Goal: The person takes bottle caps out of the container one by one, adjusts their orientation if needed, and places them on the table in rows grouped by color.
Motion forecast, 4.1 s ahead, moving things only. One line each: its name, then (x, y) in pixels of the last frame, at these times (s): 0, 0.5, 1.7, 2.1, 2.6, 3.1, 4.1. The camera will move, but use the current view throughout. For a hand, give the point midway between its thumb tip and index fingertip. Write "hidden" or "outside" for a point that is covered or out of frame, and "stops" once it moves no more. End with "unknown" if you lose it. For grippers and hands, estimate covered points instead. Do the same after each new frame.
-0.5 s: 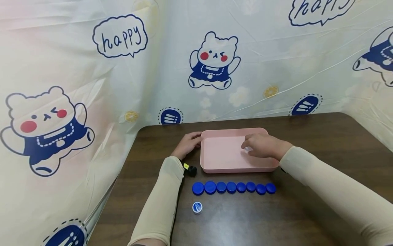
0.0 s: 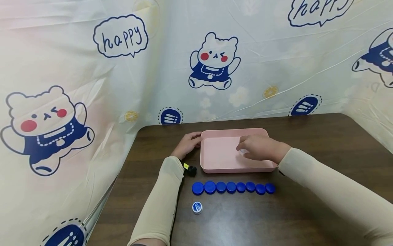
white bottle cap: (244, 152) (238, 156) (222, 175) (219, 180) (216, 184) (211, 194) hidden
right hand: (235, 154) (230, 158) (214, 177) (211, 181) (209, 186) (206, 196) unknown

